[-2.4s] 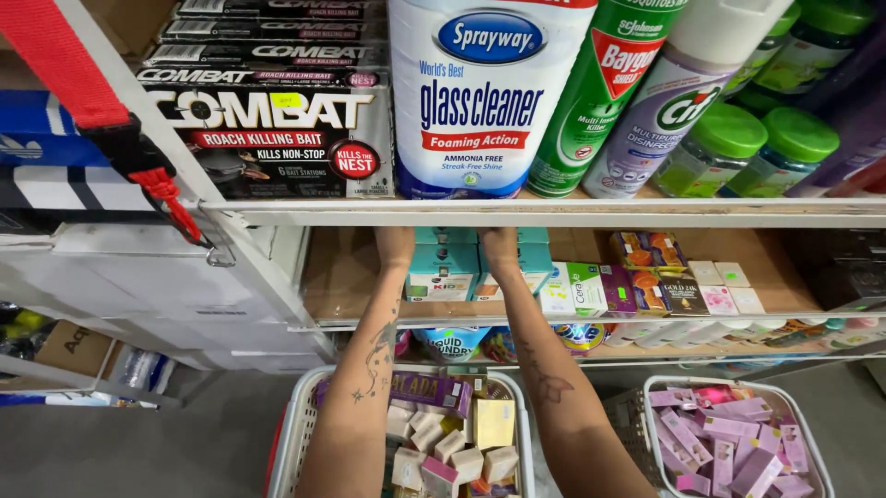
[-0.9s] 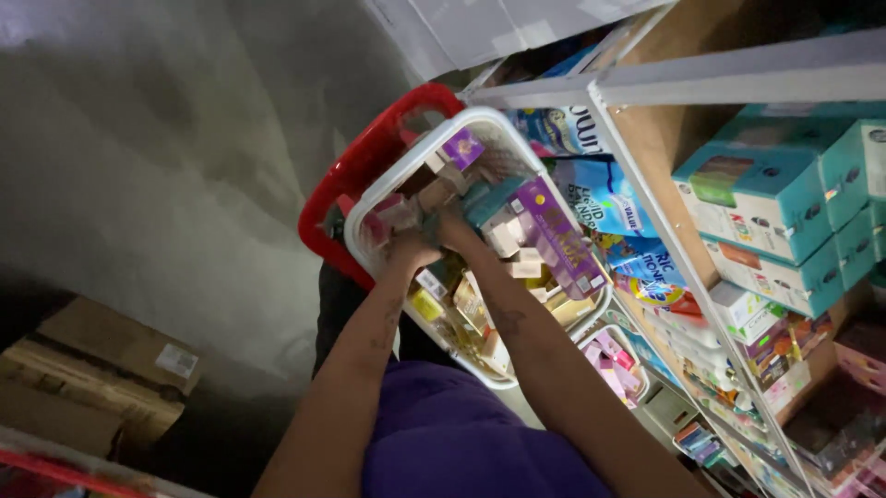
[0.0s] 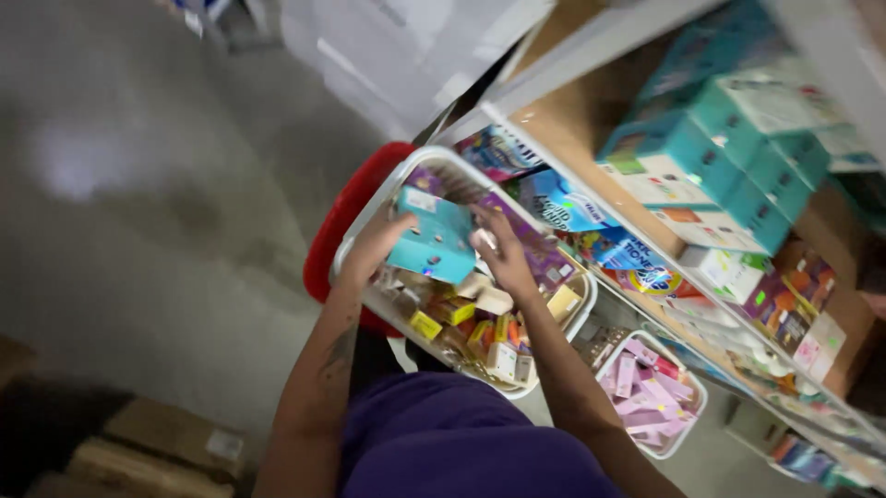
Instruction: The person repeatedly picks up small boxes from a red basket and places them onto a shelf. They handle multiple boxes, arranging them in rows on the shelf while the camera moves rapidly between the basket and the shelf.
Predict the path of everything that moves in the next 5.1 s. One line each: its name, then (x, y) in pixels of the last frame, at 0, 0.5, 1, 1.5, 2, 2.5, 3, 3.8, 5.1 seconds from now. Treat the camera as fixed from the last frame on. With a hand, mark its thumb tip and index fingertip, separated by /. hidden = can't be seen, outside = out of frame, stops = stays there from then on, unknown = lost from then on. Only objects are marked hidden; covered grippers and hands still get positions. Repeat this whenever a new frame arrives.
teal and white kids mask box: (432, 235) (611, 227) (846, 273) hidden hidden hidden (848, 160) stops
long purple carton: (526, 238) (526, 238) (526, 238) (526, 238) (526, 238) (526, 238) (526, 238) (520, 226) (415, 234)
left hand: (417, 214)/(401, 203) (572, 218)/(545, 222) (732, 188)/(750, 143) (739, 104)/(736, 87) (732, 100)/(708, 60) (594, 169)/(581, 164) (436, 275)/(437, 265) (480, 255)/(451, 227) (531, 290)/(519, 245)
right hand: (467, 247)/(471, 211) (644, 258)/(655, 231) (838, 303)/(877, 287) (791, 198)/(799, 194) (754, 193)/(759, 186) (709, 264)/(712, 254) (477, 282)/(463, 259) (532, 262)/(548, 230) (567, 285)/(604, 223)

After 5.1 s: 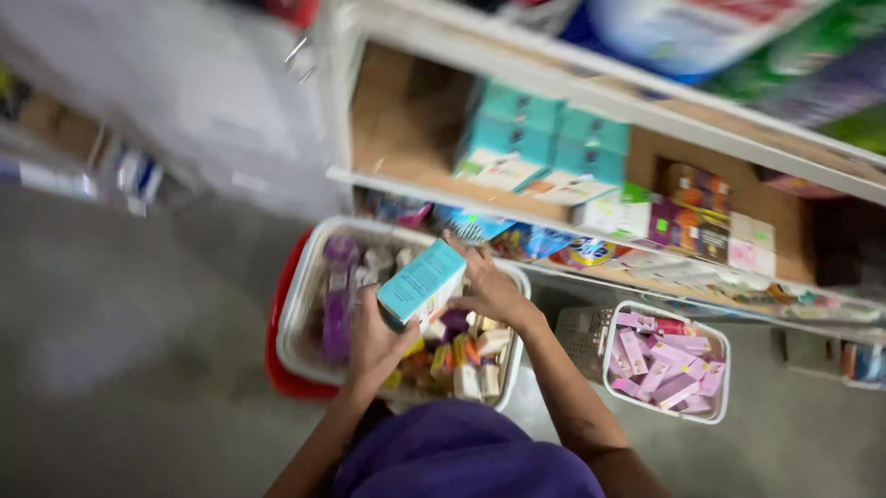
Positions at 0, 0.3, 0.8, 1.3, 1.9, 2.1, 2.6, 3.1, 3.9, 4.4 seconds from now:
teal and white kids mask box: (422, 284) (538, 267) (575, 132) (555, 122) (543, 116) (525, 117) stops
teal and white kids mask box: hidden hidden hidden hidden hidden hidden (399, 273) (397, 271) (393, 269) (360, 319)
left hand: (418, 319)/(391, 285) (525, 293)/(552, 232) (530, 149)/(522, 104) (520, 130)/(518, 94) (516, 127)/(507, 89) (496, 138)/(482, 98) (387, 308)/(386, 307) (404, 346)/(401, 338) (405, 330)/(384, 315) (328, 309)/(348, 298)
right hand: (455, 299)/(454, 234) (537, 294)/(558, 222) (582, 154)/(635, 124) (579, 130)/(598, 121) (578, 126)/(587, 125) (585, 148)/(597, 137) (411, 291)/(398, 284) (400, 293)/(400, 290) (402, 289)/(379, 296) (396, 319)/(364, 311)

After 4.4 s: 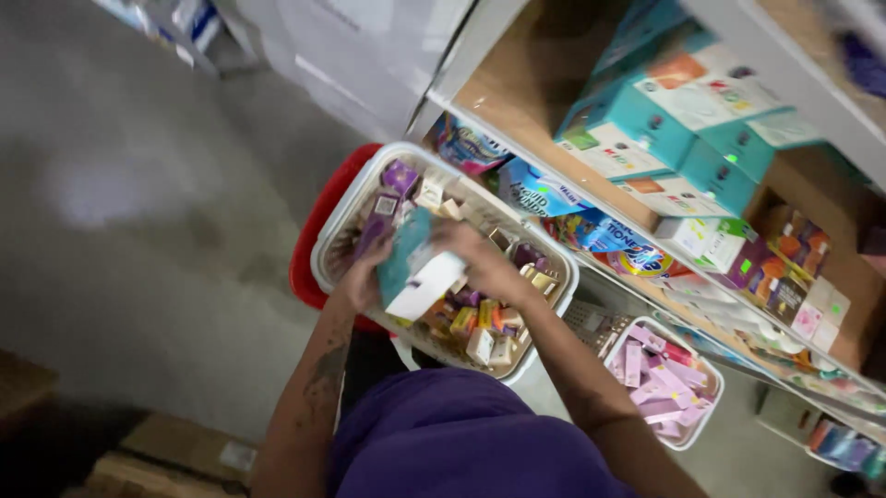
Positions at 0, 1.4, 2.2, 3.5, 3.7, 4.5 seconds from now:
teal and white kids mask box: (419, 263) (806, 226) (725, 156) (753, 154) stops
left hand: (386, 241)/(403, 234) (683, 142)/(657, 73) (718, 113)/(646, 35) (415, 260)/(410, 251) (412, 264)/(402, 247) (397, 240)/(383, 226)
right hand: (461, 275)/(433, 257) (778, 252)/(830, 236) (747, 167)/(758, 168) (467, 243)/(464, 231) (446, 230)/(457, 214) (444, 222)/(443, 212)

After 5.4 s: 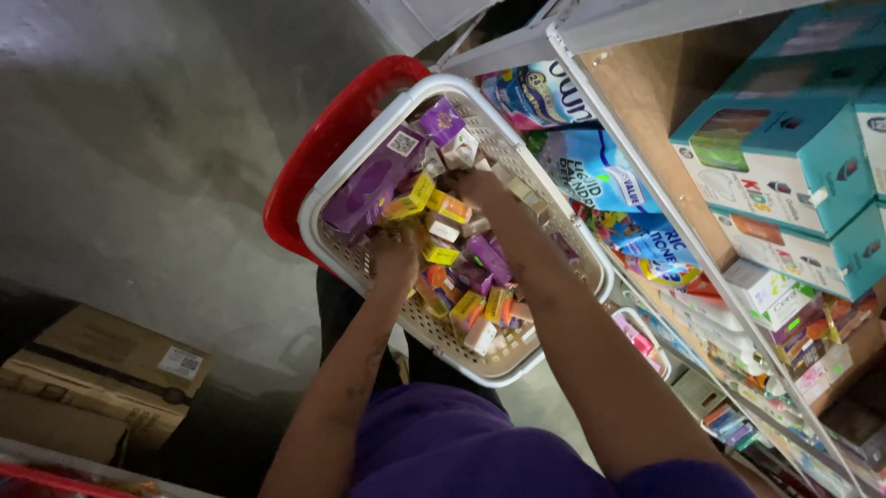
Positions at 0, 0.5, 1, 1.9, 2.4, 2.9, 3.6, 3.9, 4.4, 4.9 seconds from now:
teal and white kids mask box: hidden hidden (462, 198) (561, 311) (526, 337) (547, 341) (704, 342) (841, 346) (877, 310) (823, 325)
teal and white kids mask box: hidden hidden hidden hidden hidden (511, 294) outside stops
left hand: (407, 244)/(401, 225) (404, 247)/(393, 216) (408, 249)/(397, 219) (420, 255)/(413, 251) (426, 250)/(391, 231) (497, 222)/(457, 207) (670, 361)/(722, 305) (806, 344)/outside (856, 303)/outside (804, 334)/(830, 294)
right hand: (449, 185)/(444, 179) (426, 177)/(424, 164) (460, 203)/(446, 190) (554, 346)/(571, 327) (522, 367)/(554, 339) (539, 374)/(575, 349) (674, 364)/(726, 346) (795, 359)/(842, 354) (843, 322)/(860, 317) (780, 345)/(811, 329)

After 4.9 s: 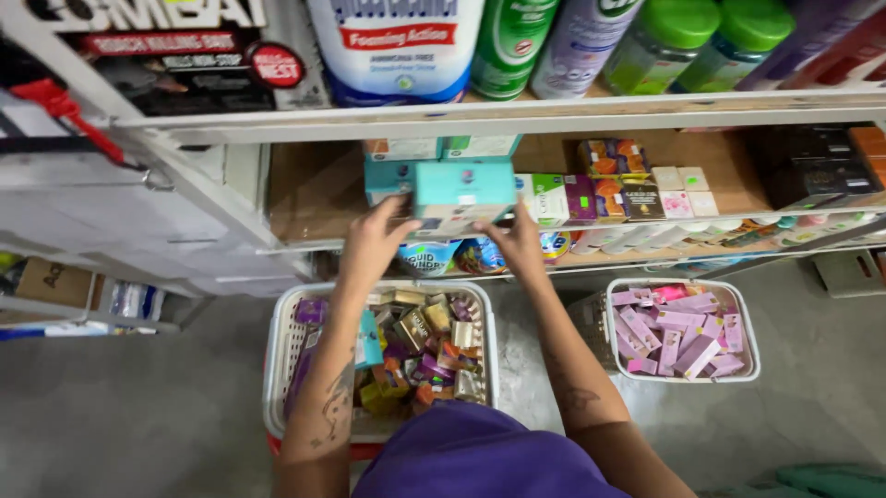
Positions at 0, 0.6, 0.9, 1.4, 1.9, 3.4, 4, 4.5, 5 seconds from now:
teal and white kids mask box: (464, 195) (410, 235) (410, 216) (417, 213) (414, 214) (404, 215) stops
teal and white kids mask box: (364, 339) (364, 339) (364, 339) (364, 339) (364, 339) (366, 330) (489, 211) (480, 212) (475, 210)
left hand: (419, 220)/(406, 195) (379, 250)/(361, 231) (383, 239)/(365, 230) (388, 231)/(370, 223) (386, 235)/(370, 232) (376, 357)/(348, 310) (409, 211)/(382, 180) (409, 212)/(372, 185) (411, 213)/(374, 182)
right hand: (477, 221)/(498, 193) (437, 249)/(447, 208) (435, 238)/(446, 213) (444, 234)/(456, 227) (440, 235)/(451, 229) (410, 340)/(396, 296) (514, 238)/(521, 186) (500, 234)/(502, 187) (474, 237)/(495, 190)

